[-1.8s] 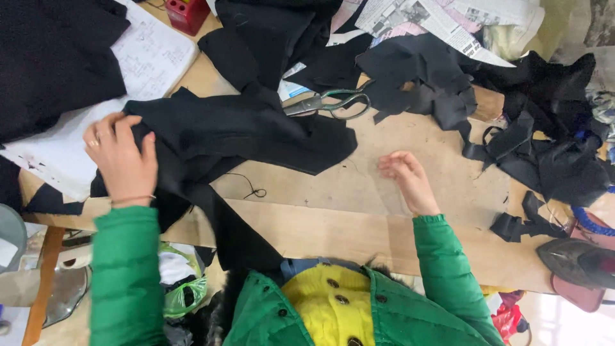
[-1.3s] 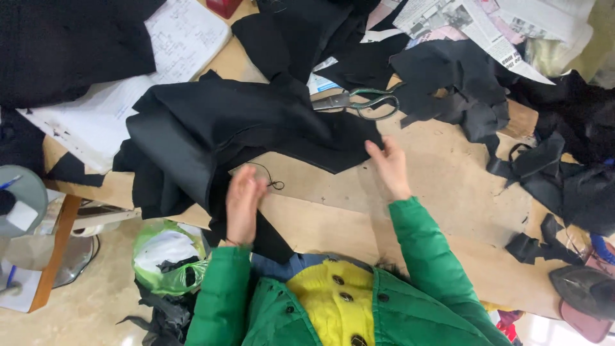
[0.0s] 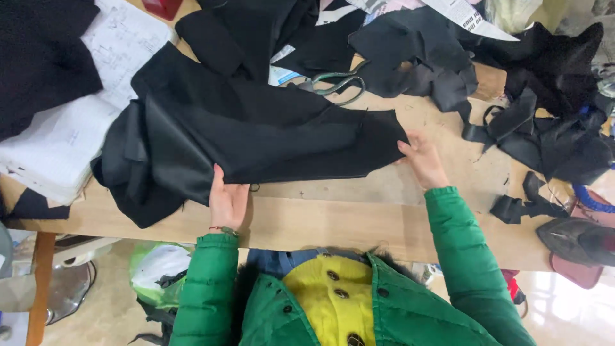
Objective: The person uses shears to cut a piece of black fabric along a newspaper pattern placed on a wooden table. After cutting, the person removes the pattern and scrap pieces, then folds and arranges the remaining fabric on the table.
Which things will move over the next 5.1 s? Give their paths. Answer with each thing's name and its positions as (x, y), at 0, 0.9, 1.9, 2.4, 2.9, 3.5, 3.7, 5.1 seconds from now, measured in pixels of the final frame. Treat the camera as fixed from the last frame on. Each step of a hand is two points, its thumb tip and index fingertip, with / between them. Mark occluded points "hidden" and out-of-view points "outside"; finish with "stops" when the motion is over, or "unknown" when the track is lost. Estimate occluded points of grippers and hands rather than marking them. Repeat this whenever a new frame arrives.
large black garment panel: (240, 135) (241, 136) (230, 133) (226, 132) (226, 130) (236, 134) stops
left hand: (215, 160)/(227, 146) (325, 202)/(322, 180) (275, 204)/(250, 184) (273, 206)/(250, 185) (271, 203)/(241, 182) (278, 200)/(257, 182) (324, 202)/(319, 175) (308, 187)/(309, 176)
right hand: (397, 141)/(400, 132) (339, 174)/(343, 150) (264, 146)/(258, 123) (241, 169)/(229, 147) (233, 155)/(240, 153) (356, 168)/(364, 148) (336, 173)/(343, 151) (422, 56)/(436, 41)

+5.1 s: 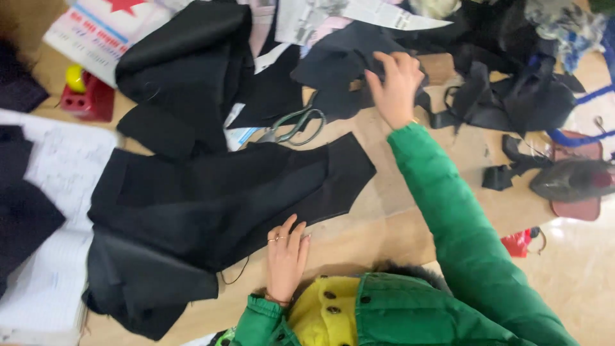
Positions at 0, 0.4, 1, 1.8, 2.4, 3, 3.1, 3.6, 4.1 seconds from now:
wide dark gray scrap with a hole: (341, 62) (341, 62) (341, 62) (341, 62) (348, 67) (360, 69) stops
crumpled dark gray fabric scrap: (394, 77) (401, 62) (487, 76) (480, 88) (476, 93) stops
left hand: (307, 237)/(304, 226) (308, 237)/(305, 226) (313, 247)/(310, 237) (330, 254)/(327, 246) (326, 251)/(320, 244) (325, 244)/(321, 238) stops
right hand: (368, 72)/(376, 54) (405, 20)/(404, 20) (543, 63)/(530, 70) unknown

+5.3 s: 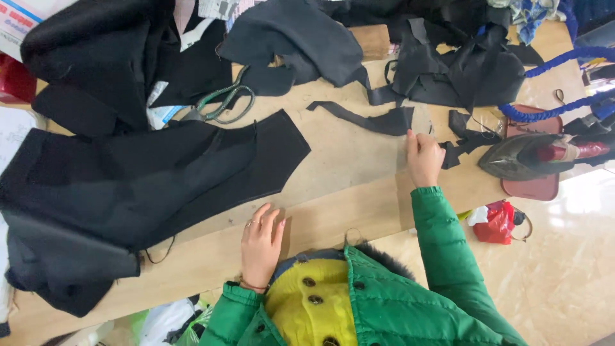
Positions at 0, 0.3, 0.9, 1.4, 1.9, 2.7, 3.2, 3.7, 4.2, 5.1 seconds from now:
wide dark gray scrap with a hole: (290, 43) (290, 43) (290, 43) (290, 37) (292, 38) outside hidden hidden hidden hidden
crumpled dark gray fabric scrap: (418, 65) (418, 65) (423, 50) (417, 53) (417, 53) (417, 53) (432, 48) (379, 70) (372, 75) (358, 77)
short tapered dark fabric strip: (377, 120) (389, 127) (400, 130) stops
left hand: (282, 222)/(278, 212) (299, 218)/(295, 208) (310, 201)/(309, 192) (303, 201)/(299, 191) (303, 200)/(298, 190) (306, 202)/(300, 189) (306, 202)/(300, 188) (303, 204)/(300, 189) (303, 204)/(298, 188) (247, 241)/(244, 230)
right hand: (411, 132)/(417, 153) (421, 143)/(423, 138) (409, 76)/(410, 75) (268, 69)/(268, 61) (320, 21)/(318, 23) outside (397, 67)/(400, 68) (358, 109)/(361, 111) (400, 80)/(398, 79) (284, 112)/(284, 109)

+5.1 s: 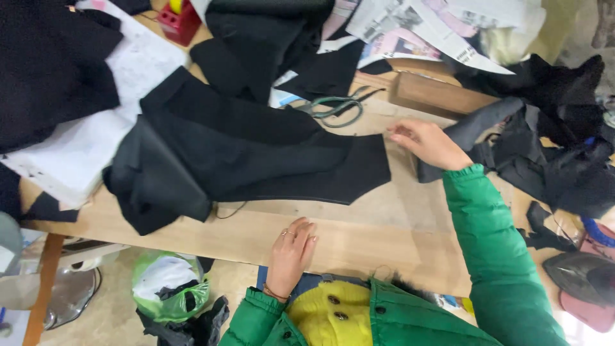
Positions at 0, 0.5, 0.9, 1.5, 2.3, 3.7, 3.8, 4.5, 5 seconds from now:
small dark gray fabric panel: hidden hidden hidden (369, 1) (381, 161) (376, 163) (369, 166) (328, 177) (357, 192)
long pointed dark gray fabric strip: hidden hidden hidden (326, 34) (356, 139) (437, 167) (434, 175) (466, 198) (472, 203)
left hand: (313, 236)/(314, 226) (272, 228)/(274, 222) (272, 216)/(275, 209) (276, 216)/(279, 209) (324, 226)/(325, 217) (343, 152)/(341, 153) (338, 152)/(337, 152) (292, 187)/(291, 187) (372, 235)/(368, 228)
right hand: (392, 136)/(390, 134) (326, 61)/(330, 57) (324, 35)/(322, 37) outside (443, 181)/(462, 167) (460, 177)/(458, 176) (465, 182)/(464, 180) (533, 238)/(565, 233) (363, 232)/(365, 218)

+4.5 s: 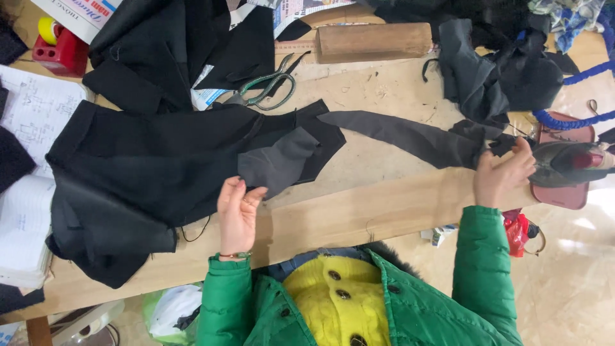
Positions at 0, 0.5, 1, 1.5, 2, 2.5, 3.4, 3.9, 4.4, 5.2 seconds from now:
small dark gray fabric panel: (279, 161) (312, 167) (337, 200) (303, 160) stops
long pointed dark gray fabric strip: (418, 137) (420, 142) (420, 142) (420, 142) (420, 142) (425, 120) (428, 131) stops
left hand: (243, 184)/(242, 184) (333, 206)/(328, 200) (300, 220)/(297, 217) (268, 195)/(264, 189) (251, 191)/(248, 189) (251, 188)/(248, 187) (249, 189)/(247, 187) (250, 190)/(247, 187) (249, 191)/(247, 188) (251, 191)/(252, 189)
right hand: (488, 156)/(513, 142) (327, 205)/(324, 190) (349, 158)/(348, 154) (321, 119)/(321, 115) (327, 109)/(329, 91) (387, 86)/(392, 77) (305, 118)/(305, 114) (306, 120)/(305, 114) (310, 116)/(308, 114) (309, 121)/(307, 112)

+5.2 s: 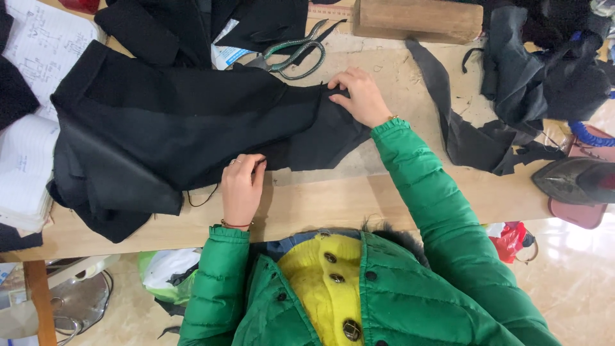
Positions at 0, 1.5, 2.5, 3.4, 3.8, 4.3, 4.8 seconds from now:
small dark gray fabric panel: (325, 136) (331, 124) (342, 121) (342, 129) (347, 121) (334, 119) (333, 120)
left hand: (262, 164)/(264, 161) (335, 159)/(330, 141) (334, 110)/(348, 95) (338, 111)/(344, 104) (330, 112)/(342, 103) (285, 146)/(270, 146) (293, 150)/(284, 148)
right hand: (332, 98)/(332, 87) (357, 70)/(354, 67) (335, 158)/(337, 149) (341, 96)/(348, 81) (365, 75)/(364, 69) (334, 138)/(328, 135) (328, 145)/(324, 142)

